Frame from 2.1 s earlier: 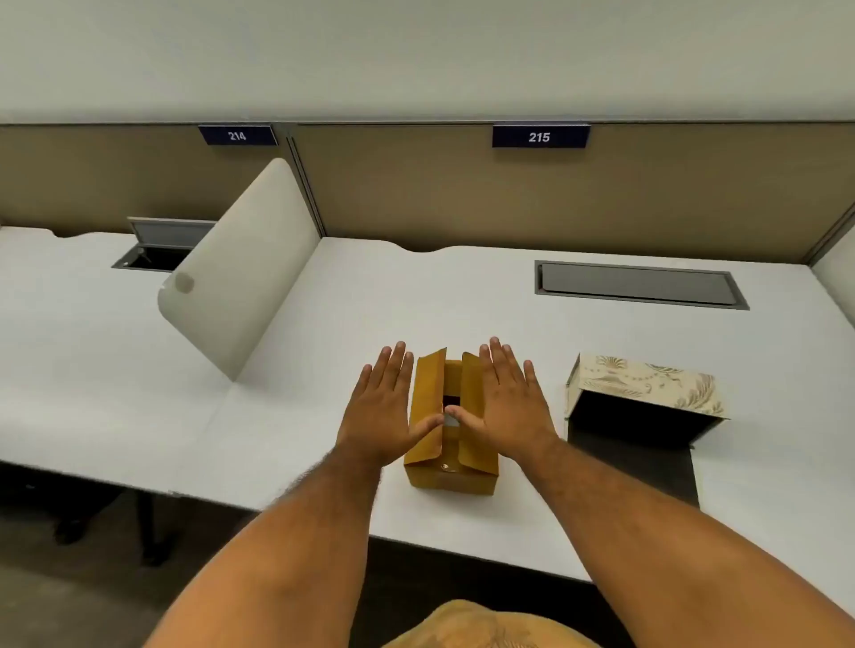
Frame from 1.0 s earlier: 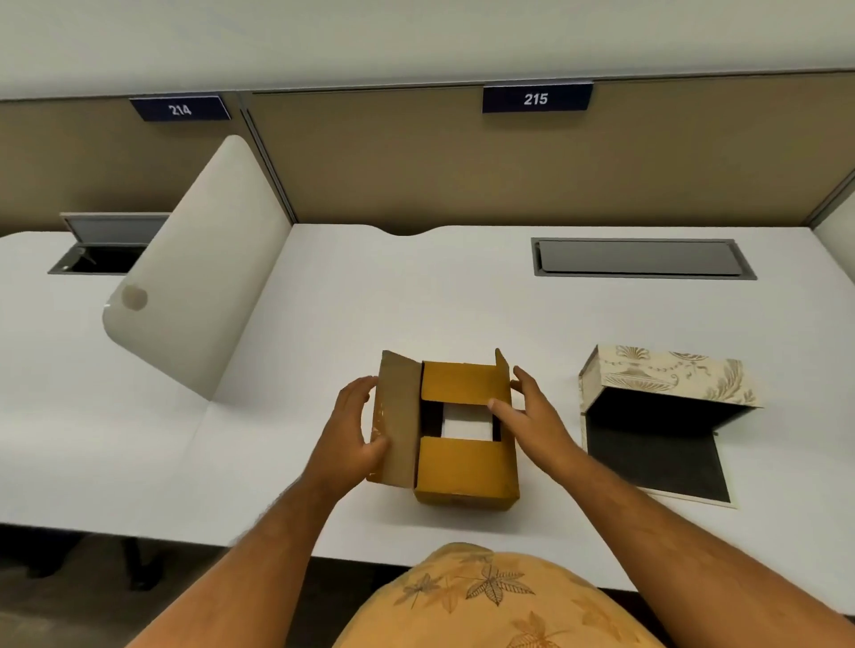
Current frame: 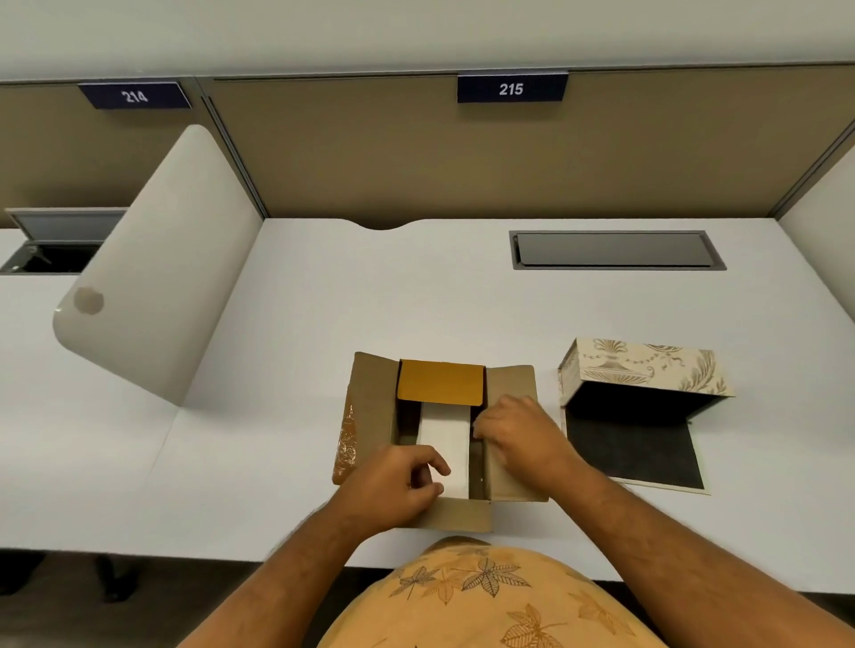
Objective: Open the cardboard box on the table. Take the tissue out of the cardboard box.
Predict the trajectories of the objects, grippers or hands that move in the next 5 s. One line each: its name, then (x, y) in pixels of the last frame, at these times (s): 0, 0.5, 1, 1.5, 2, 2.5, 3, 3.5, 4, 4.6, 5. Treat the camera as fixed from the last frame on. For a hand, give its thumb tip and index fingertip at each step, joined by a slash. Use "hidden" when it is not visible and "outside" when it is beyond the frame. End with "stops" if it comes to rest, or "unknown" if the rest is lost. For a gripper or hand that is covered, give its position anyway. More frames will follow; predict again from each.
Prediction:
brown cardboard box: (444, 441) (450, 436) (444, 419) stops
stack of white tissues: (444, 444) (444, 444) (448, 428) (448, 421) (447, 419) (444, 410) (453, 391) (450, 345) (477, 347) (617, 380) (777, 407)
left hand: (440, 485)/(450, 474) (439, 491)/(447, 440) (450, 433)/(425, 400) (444, 439)/(433, 406) (449, 439)/(432, 424) (443, 435)/(454, 393) (461, 396)/(450, 362) (465, 343)/(453, 314) (474, 394)/(479, 383) (552, 398)/(553, 389) (655, 417)/(623, 409)
right hand: (491, 435)/(473, 428) (464, 408)/(468, 352) (449, 399)/(462, 382) (448, 387)/(459, 402) (446, 381)/(468, 395) (433, 380)/(453, 370) (444, 362)/(473, 330) (455, 295)/(488, 274) (524, 298)/(541, 293) (660, 361)/(654, 344) (754, 391)/(726, 368)

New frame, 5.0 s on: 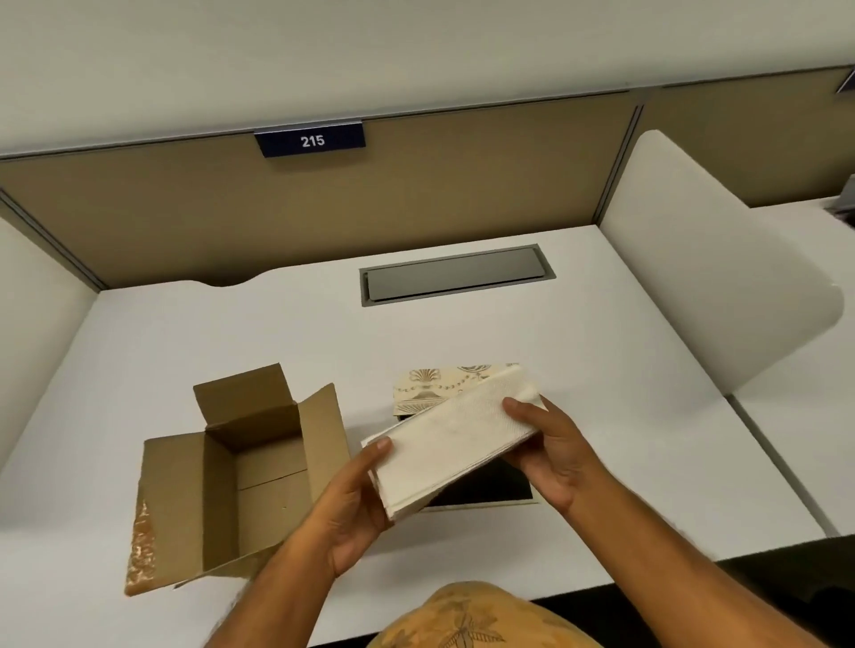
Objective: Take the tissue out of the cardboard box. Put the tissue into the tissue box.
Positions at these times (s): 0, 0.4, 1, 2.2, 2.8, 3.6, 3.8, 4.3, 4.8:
stack of white tissues: (453, 441) (524, 450) (472, 450) (481, 428) stops
left hand: (405, 458)/(410, 447) (442, 464)/(429, 449) (419, 453)/(407, 429) (414, 442)/(387, 433) (405, 440)/(389, 432) (407, 438)/(391, 434) (414, 440)/(393, 432) (419, 466)/(391, 427) (419, 466)/(390, 430)
right hand: (506, 409)/(498, 388) (527, 449)/(524, 421) (511, 461)/(511, 439) (511, 441)/(524, 428) (517, 433)/(525, 433) stops

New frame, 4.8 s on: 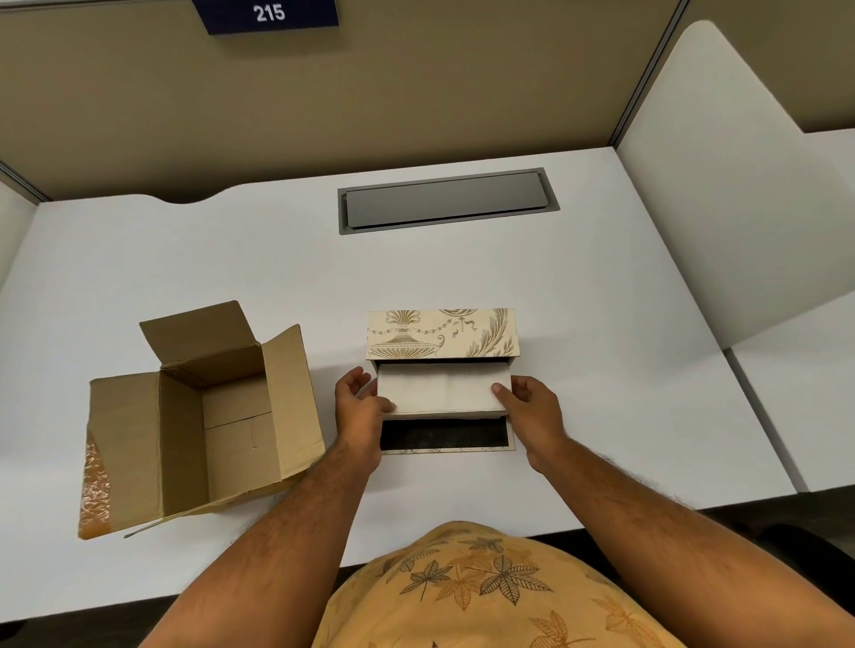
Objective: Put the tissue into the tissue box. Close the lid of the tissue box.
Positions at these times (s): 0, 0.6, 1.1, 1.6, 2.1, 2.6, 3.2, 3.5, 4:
stack of white tissues: (444, 389) (443, 391) (455, 419) stops
cream patterned tissue box: (444, 361) (444, 361) (444, 361) (443, 364) (445, 385) (444, 389) (445, 404) (445, 405) (455, 404)
left hand: (392, 410)/(363, 372) (389, 411)/(368, 387) (362, 358)/(362, 358) (363, 354)/(366, 343) (355, 391)/(364, 376) (357, 415)/(366, 403) (367, 451)/(372, 444) (372, 449)/(374, 441) (390, 455)/(381, 446)
right hand: (497, 385)/(506, 380) (493, 391)/(505, 383) (526, 363)/(519, 366) (512, 347)/(519, 347) (515, 382)/(524, 383) (515, 408)/(527, 409) (516, 446)/(516, 440) (516, 444)/(515, 436) (527, 447)/(534, 448)

